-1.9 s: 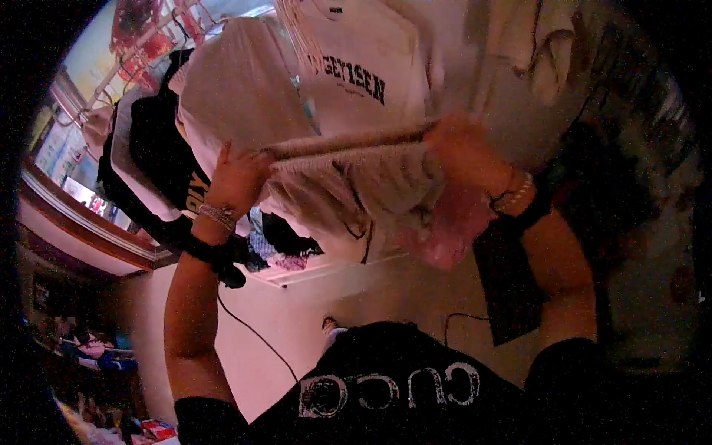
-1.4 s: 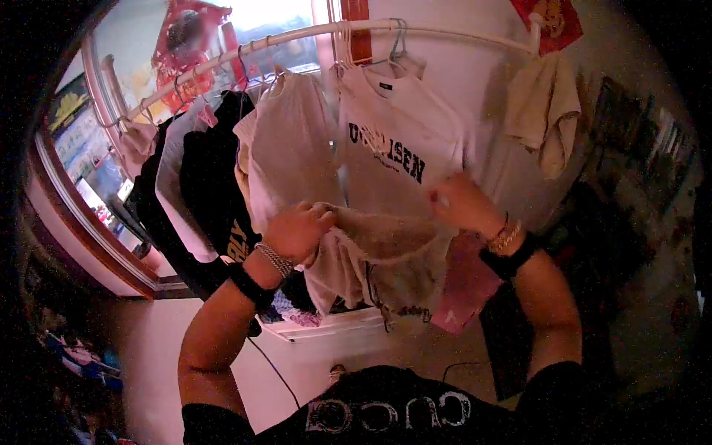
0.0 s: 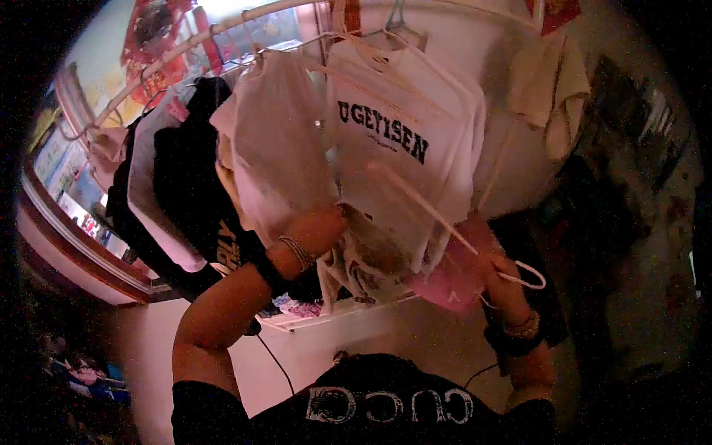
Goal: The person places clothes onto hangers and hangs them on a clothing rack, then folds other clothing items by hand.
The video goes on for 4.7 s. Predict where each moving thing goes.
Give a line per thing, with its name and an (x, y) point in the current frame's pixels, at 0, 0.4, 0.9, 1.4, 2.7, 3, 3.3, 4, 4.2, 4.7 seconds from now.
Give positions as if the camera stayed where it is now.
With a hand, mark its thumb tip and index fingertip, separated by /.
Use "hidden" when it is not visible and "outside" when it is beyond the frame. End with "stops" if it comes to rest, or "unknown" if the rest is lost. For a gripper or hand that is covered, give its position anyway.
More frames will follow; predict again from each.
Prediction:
cream drawstring shorts: (362, 261) (381, 274) (388, 276) (357, 286) (368, 330) (383, 311) (376, 283) (444, 289) (461, 257) (335, 125)
white plastic hanger: (462, 247) (440, 272) (437, 257) (411, 301) (372, 307) (390, 294) (382, 248) (402, 212) (429, 112) (297, 19)
left hand: (335, 232)/(336, 228) (371, 241)/(384, 231) (398, 239)/(409, 224) (338, 306)/(344, 291) (304, 331)/(303, 321) (318, 308)/(315, 300) (328, 263)/(327, 254) (345, 210)/(344, 185) (308, 176)/(298, 149) (293, 221)/(285, 191)
right hand: (476, 259)/(470, 251) (445, 275)/(440, 269) (437, 263)/(428, 257) (390, 328)/(387, 303) (453, 321)/(453, 309) (476, 294)/(477, 281) (473, 263)/(471, 238) (525, 307)/(506, 266) (565, 258)/(538, 215) (322, 51)/(322, 50)

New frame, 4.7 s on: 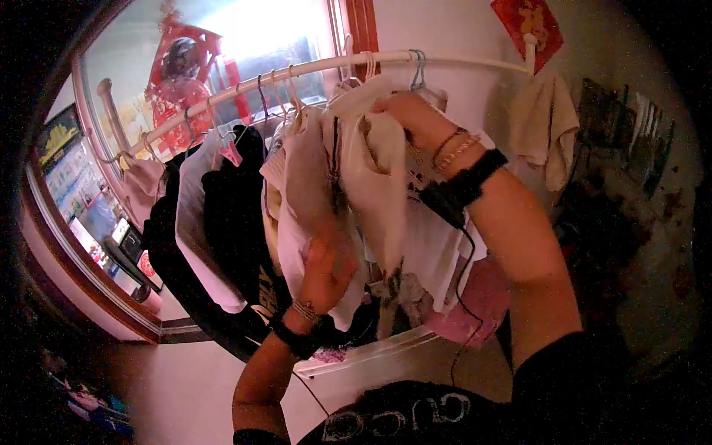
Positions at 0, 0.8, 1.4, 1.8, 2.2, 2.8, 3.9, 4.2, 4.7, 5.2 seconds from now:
cream drawstring shorts: (369, 178) (345, 206) (330, 191) stops
white plastic hanger: (350, 83) (315, 115) hidden hidden hidden hidden hidden hidden hidden hidden
black shorts with white stripes: hidden hidden hidden hidden hidden (336, 322) (472, 345) (483, 354) (489, 361) (478, 355)
left hand: (349, 263)/(343, 236) (331, 284)/(331, 263) (327, 331)/(326, 321) (336, 345)/(333, 339) (329, 341)/(325, 335) (339, 326)/(342, 317) (489, 335)/(500, 256) (460, 306)/(479, 257) (482, 359)/(487, 318) (468, 340)/(484, 326)
right hand: (373, 115)/(370, 113) (340, 153)/(343, 153) (396, 301)/(393, 297) (442, 372)/(441, 370) (498, 441)/(497, 438) (423, 391)/(421, 389) (495, 382)/(488, 369) (538, 373)/(522, 358) (510, 321)/(495, 310) (528, 320)/(532, 306)

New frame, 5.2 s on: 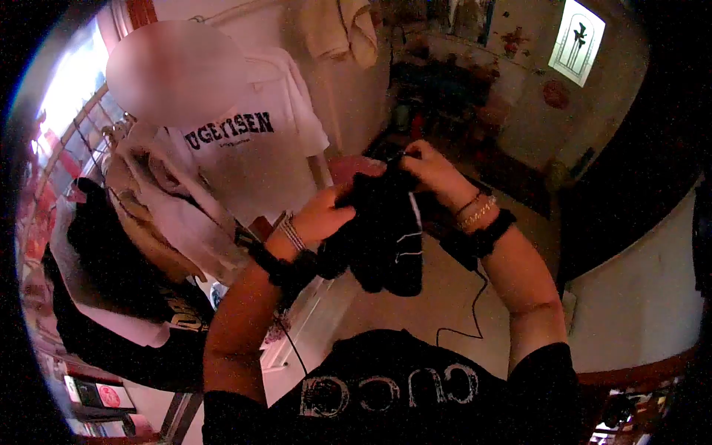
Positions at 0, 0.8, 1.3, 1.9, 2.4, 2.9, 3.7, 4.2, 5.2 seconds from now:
black shorts with white stripes: (380, 228) (335, 195) (330, 174) (299, 192) (293, 194) (253, 273) (288, 245) (307, 241) (328, 223)
white plastic hanger: hidden hidden hidden hidden hidden (179, 86) (319, 154) (359, 218) (347, 210)
left hand: (353, 213)/(360, 194) (264, 205)/(263, 201) (248, 175)/(250, 165) (218, 183)/(214, 170) (222, 204)/(228, 197) (236, 225)/(237, 219) (261, 224)/(256, 216) (285, 211)/(282, 199) (313, 206)/(312, 191)
right hand: (398, 163)/(397, 152) (407, 95)/(392, 94) (415, 94)/(417, 95) (378, 114)/(378, 112) (335, 115)/(336, 113) (206, 92)/(209, 87) (353, 165)/(346, 153) (392, 221)/(384, 217) (358, 214)/(351, 209)

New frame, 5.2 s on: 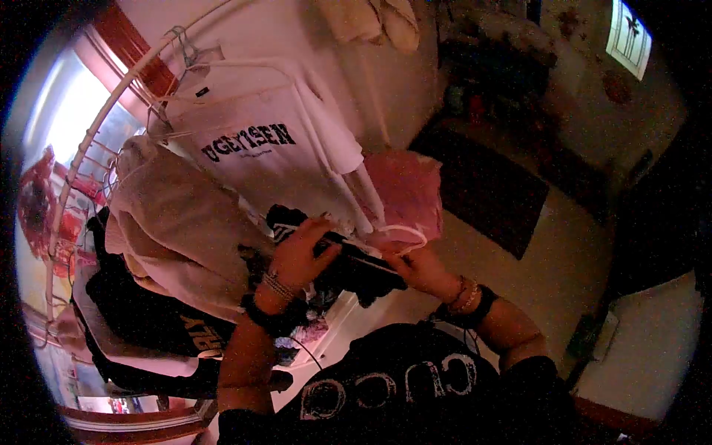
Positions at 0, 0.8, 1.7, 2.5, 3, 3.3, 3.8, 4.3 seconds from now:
black shorts with white stripes: (350, 267) (341, 275) (374, 258) (359, 247) (350, 241) (334, 249) (244, 164) (219, 208)
white plastic hanger: (373, 250) (377, 241) (354, 226) (305, 197) (299, 191) (274, 184) (118, 113) (105, 160)
left hand: (332, 246)/(331, 228) (293, 247)/(291, 232) (289, 256)/(287, 245) (257, 248)/(252, 238) (243, 243)/(237, 234) (228, 246)/(212, 225) (216, 262)/(202, 245) (270, 313)/(268, 300)
right hand: (385, 257)/(378, 248) (390, 279)/(384, 266) (472, 235)/(464, 222) (431, 169)/(428, 157) (396, 176)/(396, 162) (379, 181)/(383, 172) (159, 76)/(175, 63) (132, 176)/(139, 160)

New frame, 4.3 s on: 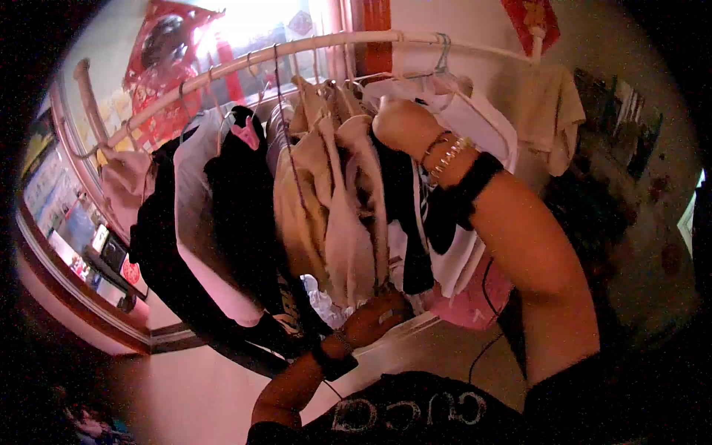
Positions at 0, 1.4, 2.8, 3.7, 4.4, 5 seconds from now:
black shorts with white stripes: (406, 206) (404, 263) stops
blue plaid shirt: (312, 337) (312, 337) hidden (365, 333) (473, 296) (517, 308)
left hand: (396, 316)/(398, 305) (313, 360)/(308, 353) (312, 347)/(301, 334) (346, 321)/(351, 321) (454, 226)/(459, 206) (484, 167)/(486, 157)
right hand: (381, 120)/(388, 113) (422, 335)/(419, 309) (419, 425)/(422, 418) (414, 410)/(418, 395) (504, 334)/(510, 315) (597, 301)/(595, 287)

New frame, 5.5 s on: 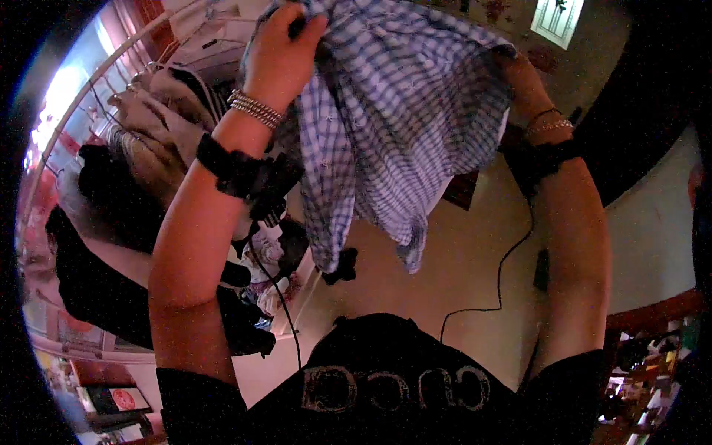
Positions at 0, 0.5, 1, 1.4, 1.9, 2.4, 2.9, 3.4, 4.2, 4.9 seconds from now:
blue plaid shirt: (395, 122) (463, 147) (455, 161) (464, 197) (407, 249) (367, 293) (335, 245) (320, 197) (313, 218) (303, 228)
pale plastic hanger: hidden hidden hidden hidden hidden hidden hidden (214, 46) (201, 40) (206, 34)
left hand: (319, 24)/(310, 30) outside (464, 40)/(470, 36) (409, 275)/(414, 235) (422, 317)/(431, 305) (374, 263)/(376, 258) (304, 238)/(302, 226) (319, 223)/(303, 198) (291, 222)/(297, 201) (280, 234)/(277, 212)
right hand: (491, 60)/(486, 53) (458, 100)/(457, 78) (454, 187)/(445, 158) (451, 184)/(434, 166) (411, 222)/(392, 222) (378, 290)/(374, 251) (371, 198)/(358, 202) (326, 151)/(310, 163) (270, 69)/(272, 60) (249, 25)/(253, 22)

